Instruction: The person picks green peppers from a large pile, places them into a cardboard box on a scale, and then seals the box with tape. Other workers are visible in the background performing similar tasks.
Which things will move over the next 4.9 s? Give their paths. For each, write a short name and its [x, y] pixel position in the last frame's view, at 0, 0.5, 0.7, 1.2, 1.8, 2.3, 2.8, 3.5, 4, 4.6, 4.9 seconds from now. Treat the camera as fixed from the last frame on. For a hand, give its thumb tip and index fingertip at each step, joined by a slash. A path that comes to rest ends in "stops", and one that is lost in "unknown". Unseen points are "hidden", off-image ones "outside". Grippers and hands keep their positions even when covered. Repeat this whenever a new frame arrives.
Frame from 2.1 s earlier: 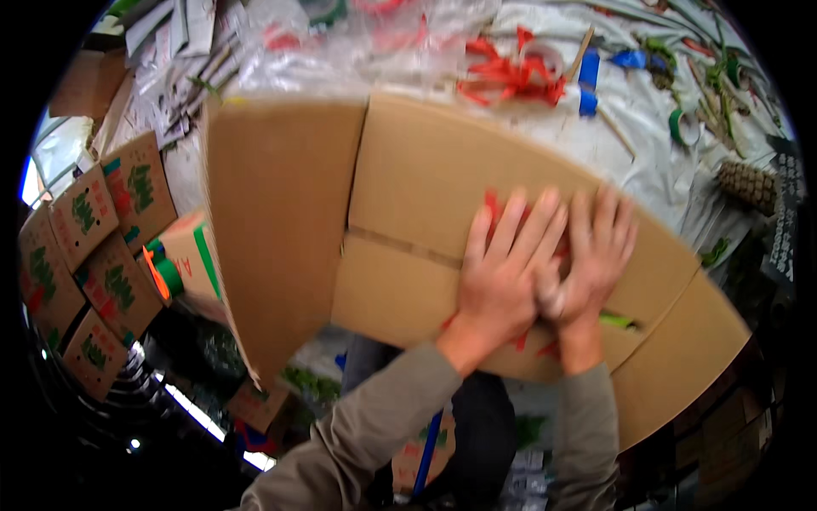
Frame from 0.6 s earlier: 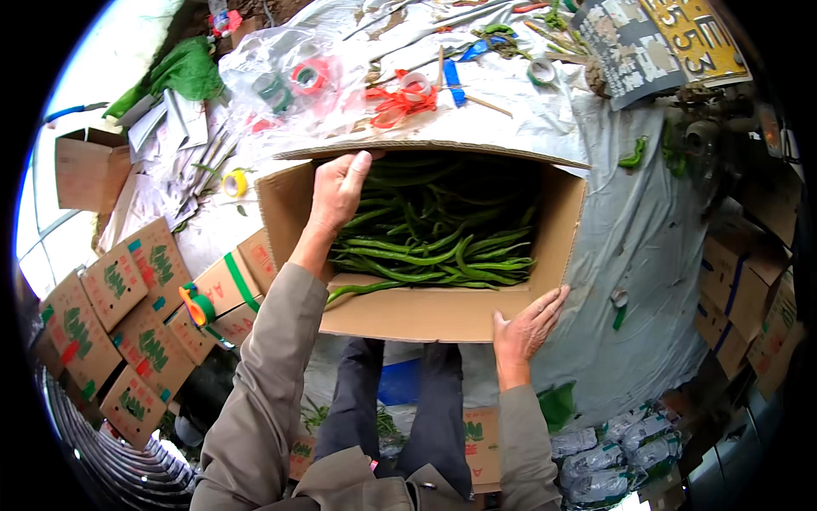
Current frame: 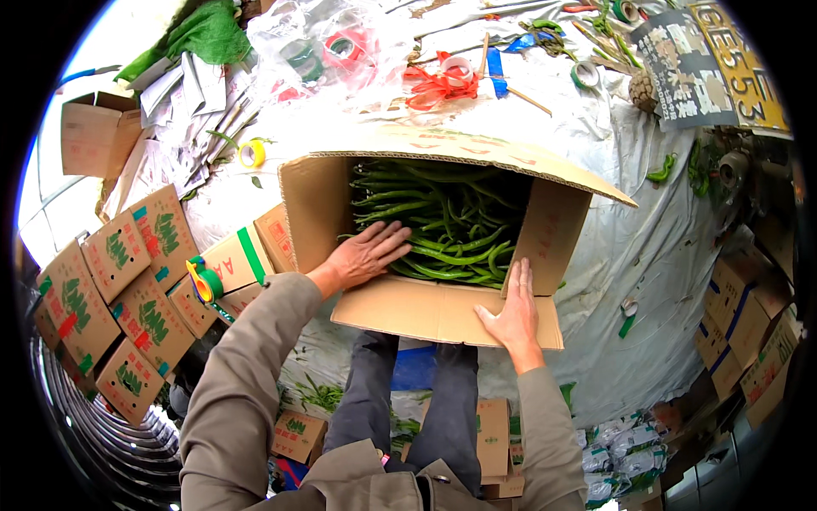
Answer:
cardboard box of green peppers: [440, 239] [441, 233] [463, 237] [462, 224] [454, 210] [422, 205] [410, 209] [425, 207] [418, 209] [447, 208] [470, 214]
left hand: [386, 268]/[407, 244] [325, 216]/[288, 167] [415, 209]/[359, 159] [437, 204]/[410, 159] [431, 229]/[400, 194] [354, 228]/[326, 225] [371, 196]/[353, 199] [381, 192]/[356, 193] [382, 200]/[360, 194] [226, 291]/[218, 297] [216, 297]/[208, 303]
right hand: [480, 307]/[520, 260] [482, 297]/[523, 258] [483, 302]/[529, 263] [496, 326]/[515, 259] [504, 249]/[534, 211] [449, 260]/[460, 206] [463, 254]/[466, 207] [442, 211]/[479, 158] [442, 222]/[476, 181] [485, 229]/[497, 201] [524, 242]/[535, 221]

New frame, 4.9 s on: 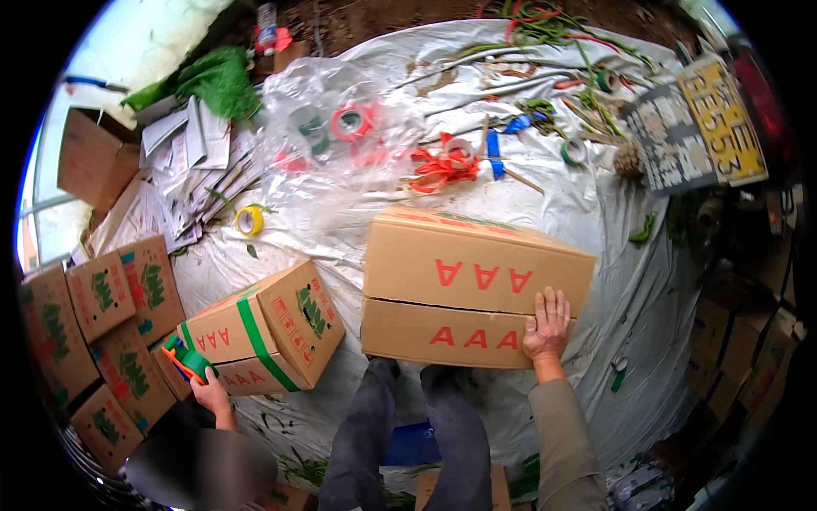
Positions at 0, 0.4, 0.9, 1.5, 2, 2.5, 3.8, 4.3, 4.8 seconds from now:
orange and blue tape dispenser with green tape: [188, 362] [247, 292] [594, 321] [576, 356] [558, 355] [554, 346] [495, 425] [519, 397] [516, 446]
left hand: [205, 369]/[197, 373] [269, 358]/[258, 328] [557, 368]/[553, 351] [568, 333]/[558, 314] [555, 315]/[548, 324] [553, 319]/[540, 317] [514, 371]/[539, 368] [447, 391]/[447, 382] [525, 375]/[501, 387]
right hand: [527, 314]/[536, 293] [509, 312]/[514, 291] [584, 345]/[553, 303] [558, 374]/[588, 358] [540, 374]/[571, 364] [538, 365]/[566, 351] [485, 440]/[498, 429] [503, 408]/[523, 395] [488, 460]/[528, 457]

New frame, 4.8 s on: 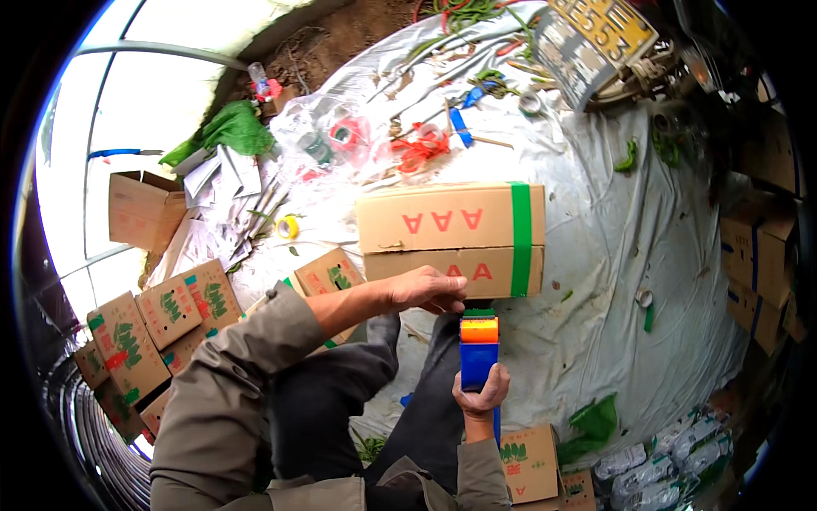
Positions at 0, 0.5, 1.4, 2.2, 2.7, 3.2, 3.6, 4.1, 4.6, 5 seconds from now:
cardboard box of green peppers: [452, 240] [452, 240] [460, 247] [452, 246] [455, 243] [453, 229] [447, 227] [443, 225] [452, 232] [452, 232]
orange and blue tape dispenser with green tape: [479, 349] [387, 298] [376, 243] [393, 362] [390, 316] [430, 325] [448, 376] [442, 359] [489, 310] hidden
left hand: [463, 276]/[463, 298] [383, 257]/[381, 265] [365, 188]/[374, 182] [358, 233]/[362, 230] [404, 255]/[405, 243] [400, 274]/[404, 274] [380, 237]/[381, 237] [386, 236]/[385, 232] [409, 312]/[405, 312] [289, 383]/[291, 387]
right hand: [467, 371]/[495, 362] [388, 328]/[394, 306] [369, 272]/[378, 243] [390, 380]/[397, 362] [384, 320]/[395, 307] [423, 337]/[438, 324] [438, 384]/[456, 376] [432, 367]/[455, 360] [460, 324]/[489, 317] [456, 247]/[467, 223]

